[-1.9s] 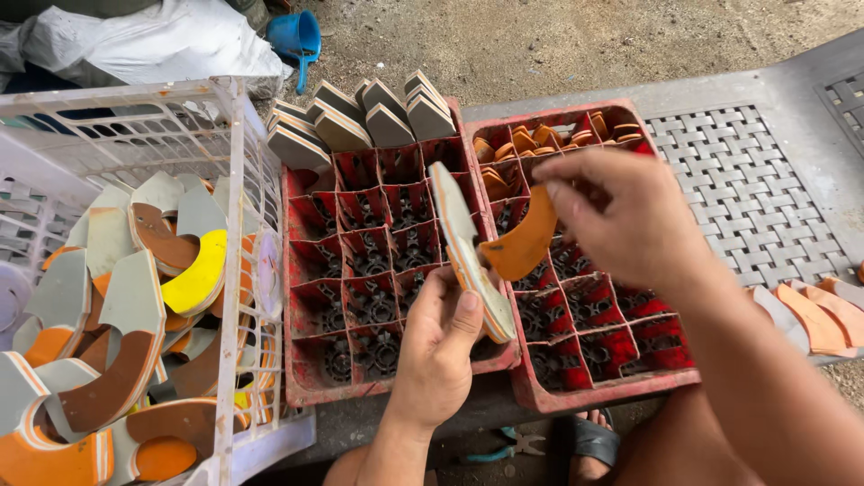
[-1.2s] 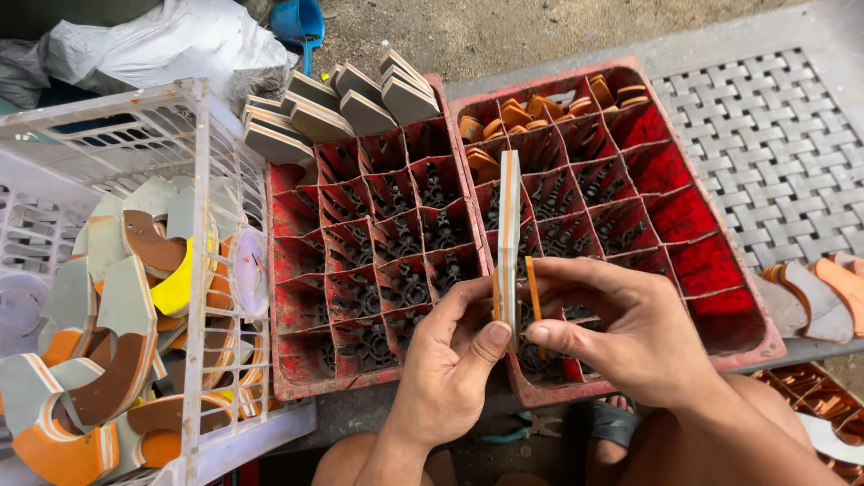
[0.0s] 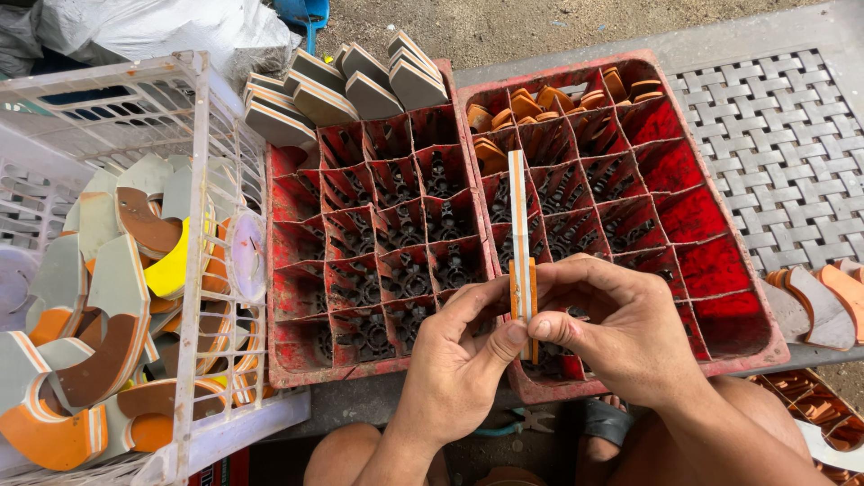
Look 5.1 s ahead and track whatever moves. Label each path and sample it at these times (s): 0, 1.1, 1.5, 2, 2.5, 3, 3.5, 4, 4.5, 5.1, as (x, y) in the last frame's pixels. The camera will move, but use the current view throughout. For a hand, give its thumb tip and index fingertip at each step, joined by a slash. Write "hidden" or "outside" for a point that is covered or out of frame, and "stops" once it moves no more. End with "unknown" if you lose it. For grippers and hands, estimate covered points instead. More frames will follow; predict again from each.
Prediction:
grey layered curved blank with brown grip: (518, 254) (520, 243) (580, 261) (567, 269) (559, 264) (559, 263) (552, 266) (546, 261) (542, 251) (553, 274)
orange curved grip piece: (533, 300) (520, 281) (559, 326) (555, 336) (549, 331) (549, 331) (545, 333) (549, 331) (547, 316) (538, 340)
left hand: (523, 322)/(523, 278) (526, 319)/(514, 259) (522, 319)/(520, 268) (545, 320)/(554, 305) (543, 318)/(556, 309) (545, 320)/(552, 311) (540, 316)/(553, 315) (537, 308)/(557, 308) (537, 306)/(551, 312) (505, 289)/(554, 308)
right hand: (536, 323)/(535, 274) (526, 311)/(534, 268) (589, 316)/(560, 239) (551, 294)/(544, 263) (545, 290)/(539, 264) (543, 288)/(537, 263) (539, 288)/(532, 263) (533, 288)/(525, 272) (530, 278)/(523, 261) (545, 303)/(531, 271)

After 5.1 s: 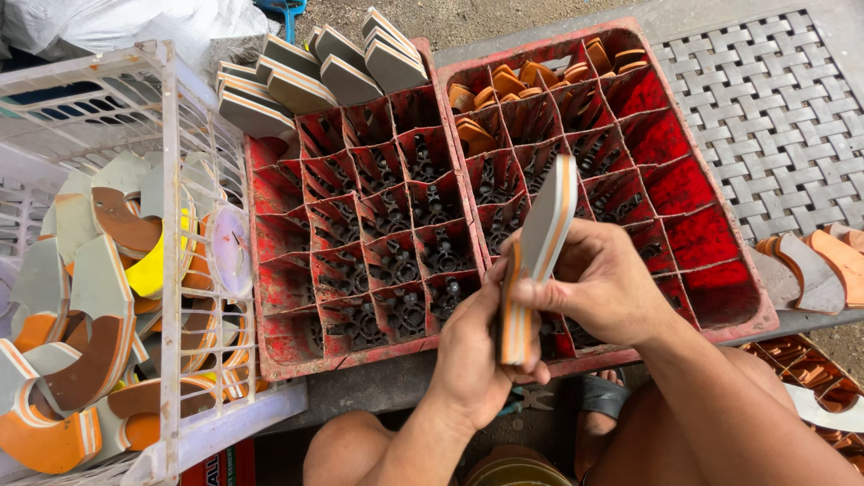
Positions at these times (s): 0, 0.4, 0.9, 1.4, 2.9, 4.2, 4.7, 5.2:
grey layered curved blank with brown grip: (536, 257) (543, 293) (550, 305) (558, 309) (80, 255) stops
orange curved grip piece: (525, 324) (553, 350) (556, 362) (561, 371) (70, 286) stops
grey layered curved blank: (254, 116) (254, 116) (254, 116) (254, 116) (276, 121) (535, 300) (422, 267) (397, 265)
left hand: (486, 274)/(535, 290) (523, 308)/(565, 341) (523, 306)/(559, 339) (530, 309)/(570, 341) (264, 107)/(215, 94) (550, 341)/(505, 264) (433, 273)/(446, 256) (399, 273)/(421, 256)
right hand: (523, 286)/(509, 254) (609, 201)/(542, 277) (618, 241)/(546, 296) (630, 242)/(535, 293) (577, 180)/(586, 189) (521, 332)/(519, 230) (476, 143)/(466, 136) (472, 144)/(470, 134)

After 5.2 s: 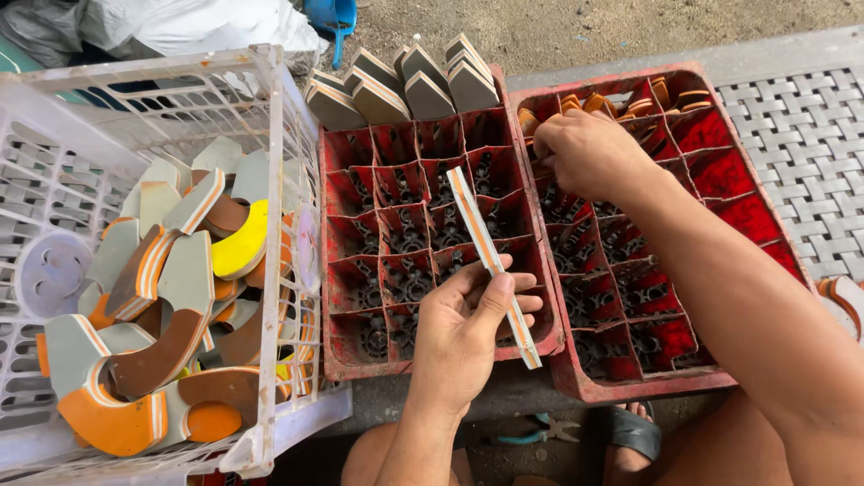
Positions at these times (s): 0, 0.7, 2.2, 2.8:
grey layered curved blank: (493, 266) (557, 290) (636, 265) (620, 261)
left hand: (503, 272)/(513, 259) (560, 303)/(583, 291) (606, 320)/(590, 305) (600, 323)/(586, 298)
right hand: (548, 158)/(547, 148) (613, 280)/(604, 264) (604, 299)/(590, 285) (599, 292)/(585, 276)

